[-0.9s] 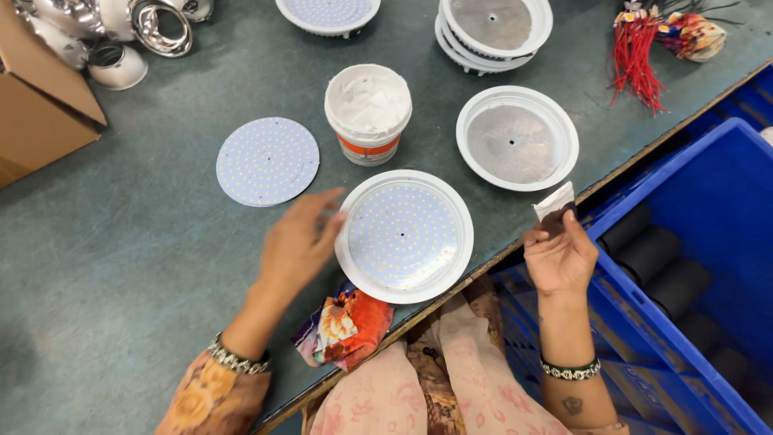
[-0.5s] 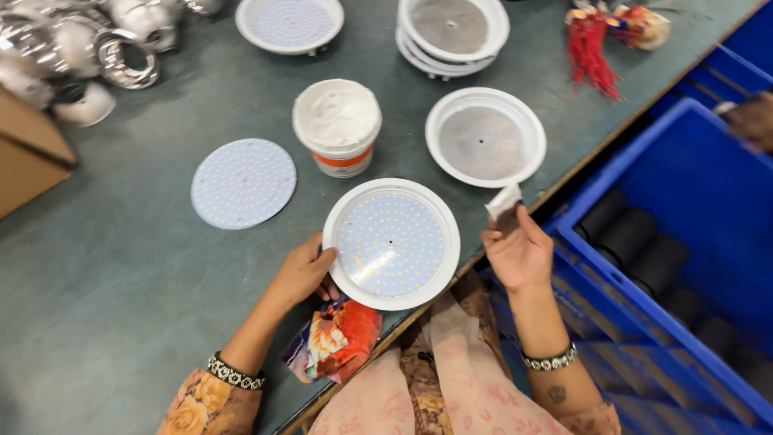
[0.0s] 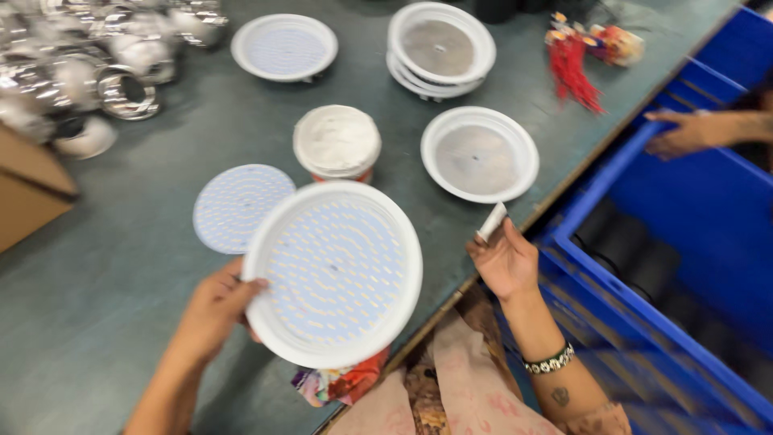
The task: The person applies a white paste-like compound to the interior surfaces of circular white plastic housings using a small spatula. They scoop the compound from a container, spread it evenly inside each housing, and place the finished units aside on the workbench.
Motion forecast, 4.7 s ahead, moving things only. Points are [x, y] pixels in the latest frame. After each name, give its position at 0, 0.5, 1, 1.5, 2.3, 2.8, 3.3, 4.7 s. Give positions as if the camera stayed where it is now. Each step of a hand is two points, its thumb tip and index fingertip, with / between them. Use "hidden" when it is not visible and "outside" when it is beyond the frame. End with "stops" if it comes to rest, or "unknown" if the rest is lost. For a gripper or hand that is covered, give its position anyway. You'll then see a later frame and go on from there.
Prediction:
white round housing with LED board: [333, 273] [220, 52] [266, 16] [270, 43] stops
white round housing with bare metal interior: [478, 155] [478, 155] [478, 155] [478, 155] [402, 246] [387, 258] stops
small flat spatula: [492, 225] [445, 205] [434, 211] [429, 236] [494, 241] [369, 245] [328, 246] [308, 143]
left hand: [262, 280]/[275, 270] [183, 83]/[195, 83] [247, 37]/[249, 42] [336, 46]/[341, 30] [393, 323]/[398, 303] [327, 245]/[323, 237] [313, 243]/[315, 236] [317, 238]/[317, 233]
right hand: [510, 221]/[500, 216] [462, 198]/[454, 190] [450, 201]/[443, 194] [448, 222]/[441, 219] [515, 239]/[503, 232] [390, 255]/[375, 244] [351, 249]/[332, 249] [307, 151]/[305, 146]

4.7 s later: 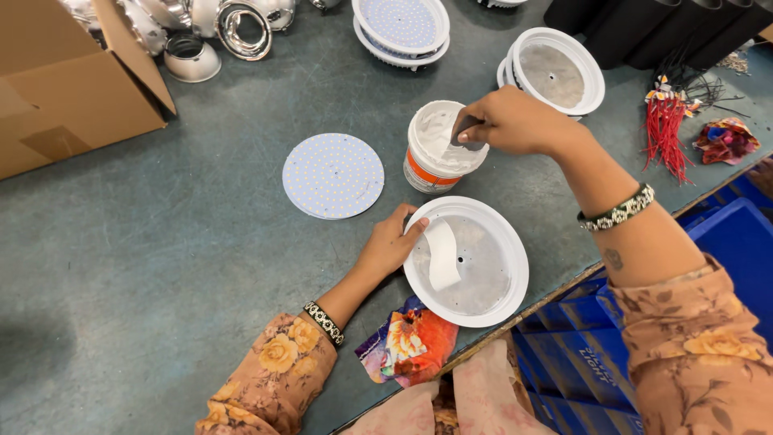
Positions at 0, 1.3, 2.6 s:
small flat spatula: [464, 130] [502, 114] [479, 245]
right hand: [463, 137]/[457, 132] [498, 109]/[491, 108] [504, 258]/[490, 248]

